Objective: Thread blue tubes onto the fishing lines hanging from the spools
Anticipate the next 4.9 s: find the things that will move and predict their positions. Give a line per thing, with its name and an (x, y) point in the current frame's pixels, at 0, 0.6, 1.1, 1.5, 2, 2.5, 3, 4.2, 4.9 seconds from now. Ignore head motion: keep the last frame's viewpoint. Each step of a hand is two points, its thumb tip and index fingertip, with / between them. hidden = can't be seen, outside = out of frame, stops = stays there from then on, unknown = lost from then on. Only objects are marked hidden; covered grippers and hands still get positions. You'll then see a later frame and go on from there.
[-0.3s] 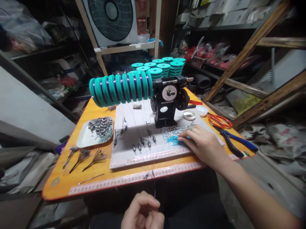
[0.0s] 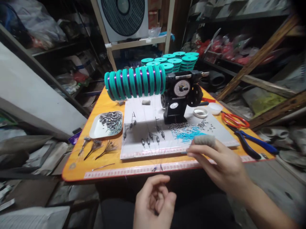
thin blue tube: (188, 152) (167, 193) hidden hidden hidden outside hidden hidden (169, 198)
thin purple fishing line: (156, 181) (160, 188) hidden hidden hidden hidden hidden hidden (162, 183)
left hand: (173, 188)/(167, 178) (160, 194)/(162, 202) (172, 209)/(160, 180) (167, 203)/(157, 172) (162, 218)/(165, 172) (177, 220)/(170, 178) (170, 220)/(169, 181) (166, 198)/(172, 199) (163, 192)/(164, 199)
right hand: (193, 152)/(188, 151) (168, 193)/(165, 188) (167, 222)/outside (166, 218)/(156, 221) (159, 224)/outside outside outside (174, 193)/(169, 196) (166, 196)/(167, 195)

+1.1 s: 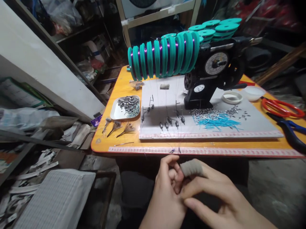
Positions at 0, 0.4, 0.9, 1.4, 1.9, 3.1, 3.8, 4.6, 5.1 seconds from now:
thin blue tube: hidden hidden hidden (212, 214) hidden hidden (191, 176) stops
left hand: (191, 186)/(179, 160) (186, 181)/(177, 153) (180, 192)/(186, 153) (196, 196)/(192, 159) (188, 195)/(191, 162) (185, 177)/(193, 178) (184, 170)/(183, 177) (186, 176)/(190, 181) (185, 178)/(190, 182)
right hand: (188, 194)/(186, 202) (186, 192)/(178, 192) (180, 195)/(174, 199) (210, 207)/(210, 216) (192, 205)/(189, 215) (194, 173)/(189, 175) (188, 174)/(188, 173) (192, 167)/(191, 173) (191, 167)/(191, 173)

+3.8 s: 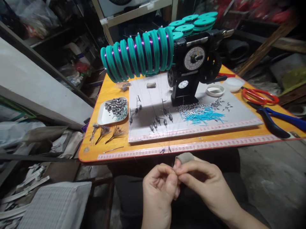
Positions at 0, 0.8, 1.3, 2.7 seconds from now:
left hand: (172, 171)/(173, 177) (175, 176)/(180, 180) (175, 178)/(180, 182) (175, 181)/(179, 185)
right hand: (176, 174)/(176, 174) (179, 167)/(179, 174) (178, 168)/(178, 174) (176, 168)/(177, 176)

